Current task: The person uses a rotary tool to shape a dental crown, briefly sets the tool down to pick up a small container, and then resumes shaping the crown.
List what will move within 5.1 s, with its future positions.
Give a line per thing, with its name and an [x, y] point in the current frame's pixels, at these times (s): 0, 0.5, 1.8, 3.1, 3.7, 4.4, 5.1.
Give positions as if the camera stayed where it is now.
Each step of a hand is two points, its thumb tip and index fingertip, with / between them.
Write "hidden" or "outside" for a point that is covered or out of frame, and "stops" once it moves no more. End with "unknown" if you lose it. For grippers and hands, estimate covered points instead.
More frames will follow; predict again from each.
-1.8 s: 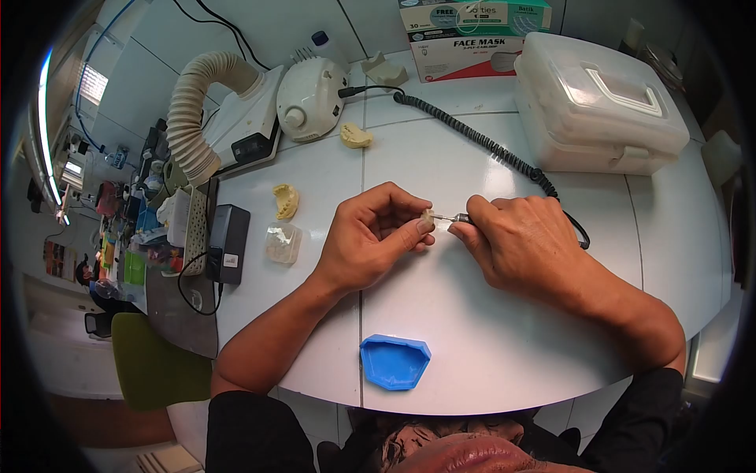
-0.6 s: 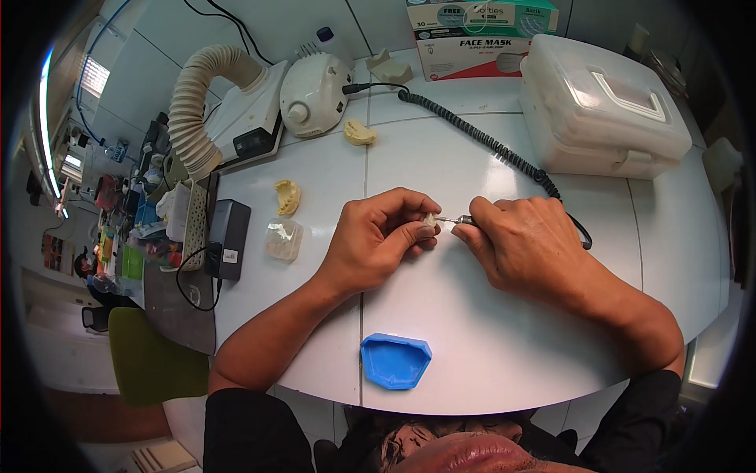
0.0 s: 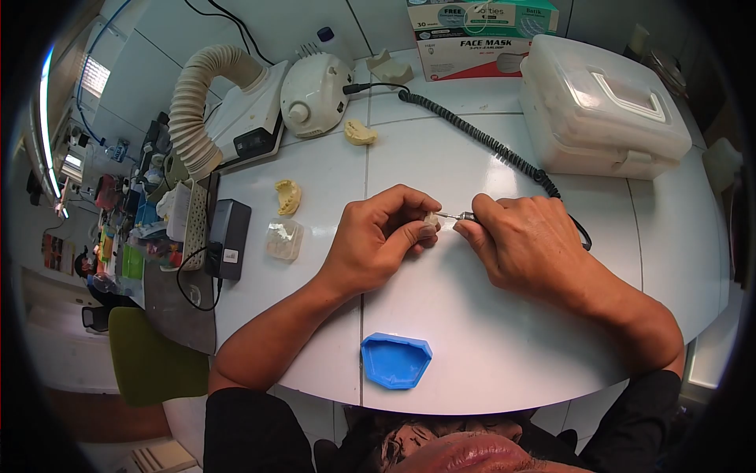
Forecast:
left hand: [427, 226]/[434, 210] [429, 229]/[434, 207] [426, 229]/[434, 211] [426, 231]/[435, 213] [431, 232]/[427, 217] [432, 232]/[434, 227] [433, 231]/[433, 228]

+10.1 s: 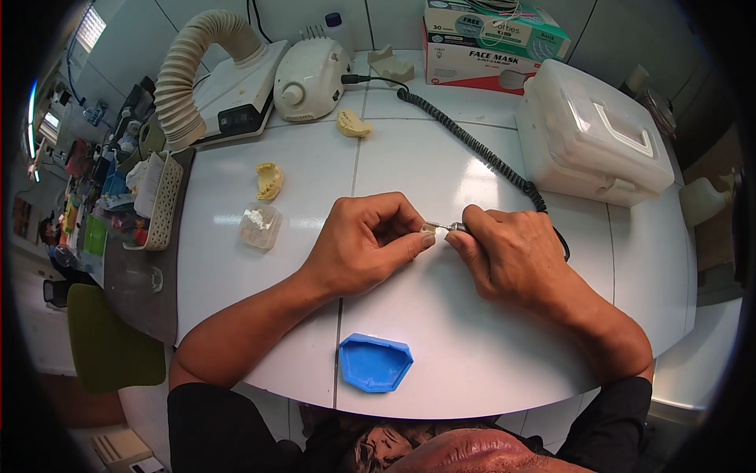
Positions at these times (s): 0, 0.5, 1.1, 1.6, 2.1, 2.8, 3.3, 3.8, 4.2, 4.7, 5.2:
small ivory dental crown: [428, 228] [427, 225] [426, 226] [423, 222] [420, 213] [419, 212] [415, 203] [418, 209] [423, 211] [410, 209] [420, 211]
left hand: [425, 242]/[415, 239] [425, 243]/[417, 239] [425, 239]/[416, 236] [420, 232]/[414, 226] [418, 224]/[414, 205] [418, 221]/[418, 191] [415, 214]/[418, 191] [419, 223]/[420, 198] [419, 222]/[423, 206] [413, 203]/[422, 198] [418, 220]/[414, 203]

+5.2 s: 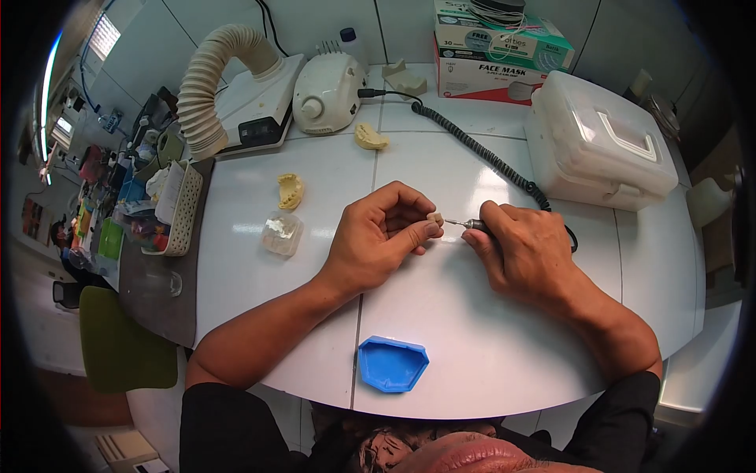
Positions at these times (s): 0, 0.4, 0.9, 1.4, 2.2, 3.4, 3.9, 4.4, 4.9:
left hand: [434, 227]/[429, 211] [435, 226]/[432, 217] [434, 241]/[426, 218] [439, 239]/[431, 220] [436, 244]/[432, 222] [437, 247]/[436, 227] [435, 245]/[431, 224] [436, 235]/[434, 219] [432, 224]/[435, 214]

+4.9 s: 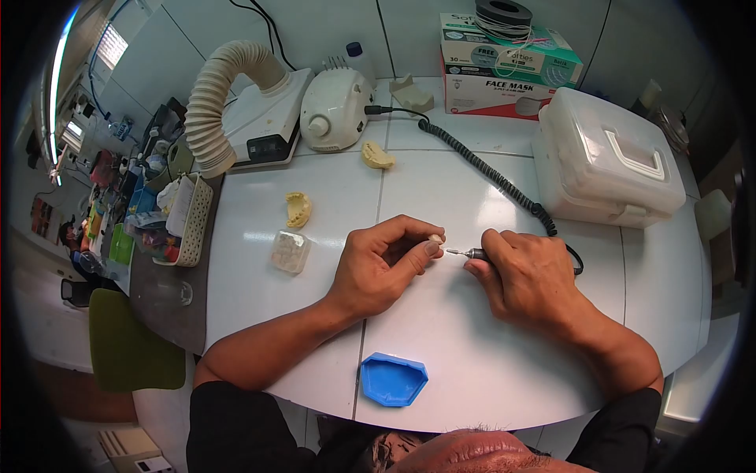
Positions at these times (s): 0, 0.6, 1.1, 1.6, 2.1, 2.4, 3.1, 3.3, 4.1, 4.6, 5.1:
small ivory dental crown: [436, 240] [436, 243] [439, 251] [442, 255] stops
left hand: [434, 247]/[438, 237] [436, 260]/[433, 234] [439, 264]/[437, 240] [439, 266]/[439, 248] stops

